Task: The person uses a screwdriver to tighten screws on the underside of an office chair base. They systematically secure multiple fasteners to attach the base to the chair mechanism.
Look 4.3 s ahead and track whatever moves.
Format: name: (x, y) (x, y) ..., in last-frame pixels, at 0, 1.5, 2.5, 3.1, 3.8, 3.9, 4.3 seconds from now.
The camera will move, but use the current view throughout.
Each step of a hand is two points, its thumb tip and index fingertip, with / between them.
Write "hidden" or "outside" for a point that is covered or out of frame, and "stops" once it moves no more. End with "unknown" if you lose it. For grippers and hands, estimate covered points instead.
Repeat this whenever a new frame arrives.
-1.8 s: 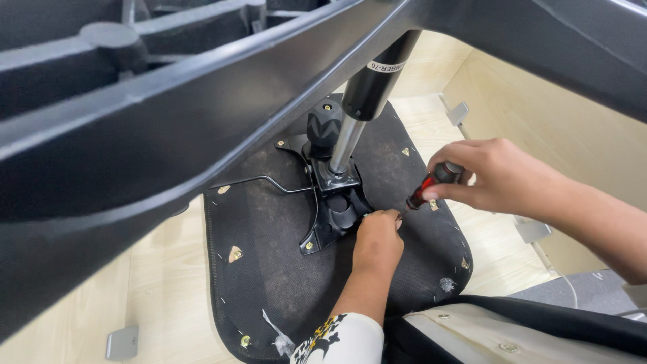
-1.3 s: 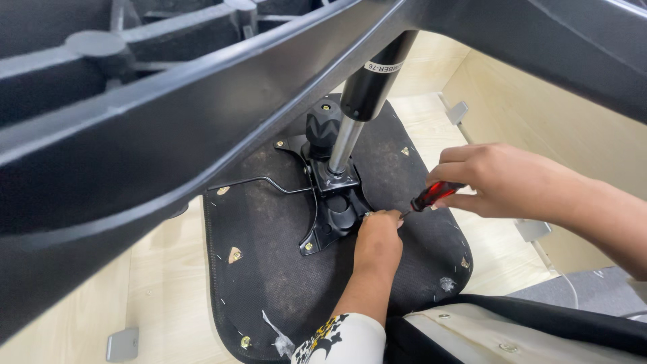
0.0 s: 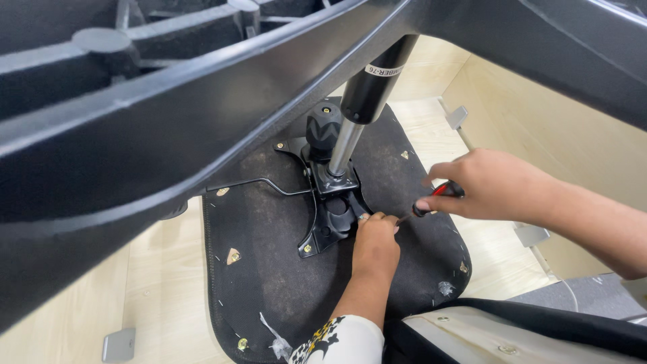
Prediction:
right hand: (431, 208)/(439, 189) (423, 190)/(441, 192) (425, 205)/(447, 198) (420, 209)/(423, 188) (418, 217)/(415, 203) (424, 195)/(436, 186) (434, 211)/(432, 188)

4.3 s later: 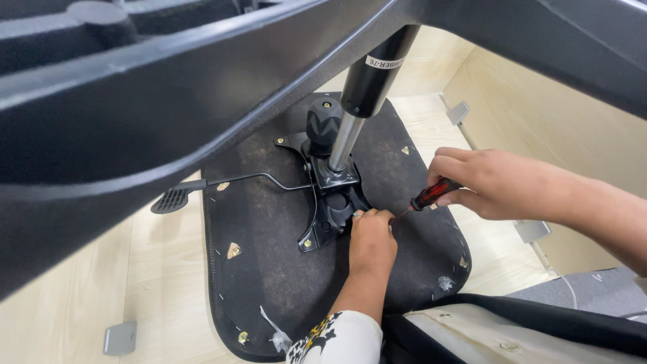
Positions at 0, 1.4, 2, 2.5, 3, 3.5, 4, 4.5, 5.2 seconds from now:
right hand: (436, 208)/(434, 185) (422, 190)/(430, 169) (427, 210)/(420, 180) (422, 203)/(426, 182) (432, 202)/(417, 184) (418, 213)/(409, 181) (407, 204)/(410, 173) (427, 197)/(441, 182) (431, 211)/(418, 181)

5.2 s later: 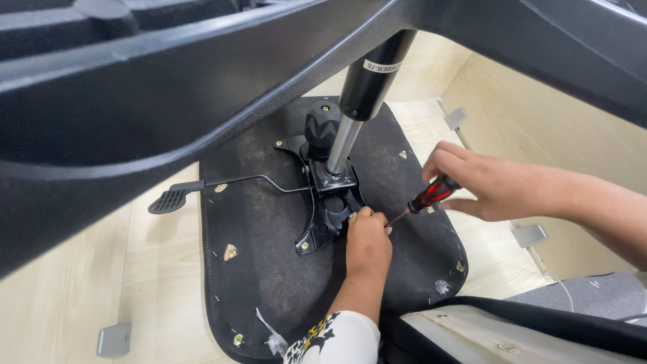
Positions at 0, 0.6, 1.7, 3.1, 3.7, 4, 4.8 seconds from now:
red and black screwdriver: (425, 199) (419, 199) (419, 199) (423, 201) (423, 215) (424, 216) (432, 209)
right hand: (429, 212)/(416, 183) (414, 186)/(443, 195) (415, 199)/(431, 195) (420, 201)/(450, 197) (435, 227)/(426, 213) (432, 225)/(423, 213) (436, 228)/(431, 201)

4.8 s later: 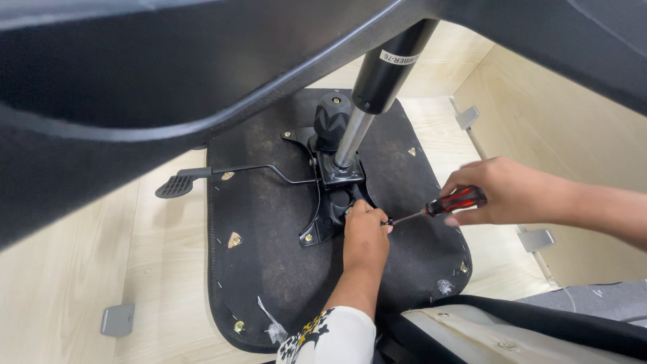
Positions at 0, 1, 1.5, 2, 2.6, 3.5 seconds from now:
red and black screwdriver: (440, 206) (428, 211) (430, 207) (425, 210) (431, 208) (413, 198)
left hand: (388, 229)/(387, 221) (387, 230)/(388, 222) (387, 232)/(388, 223) (387, 232)/(387, 222) (384, 234)/(386, 220) (384, 246)/(391, 224)
right hand: (444, 225)/(440, 198) (430, 223)/(426, 205) (432, 201)/(453, 204) (442, 221)/(424, 203) (434, 216)/(452, 206) (422, 211)/(423, 210)

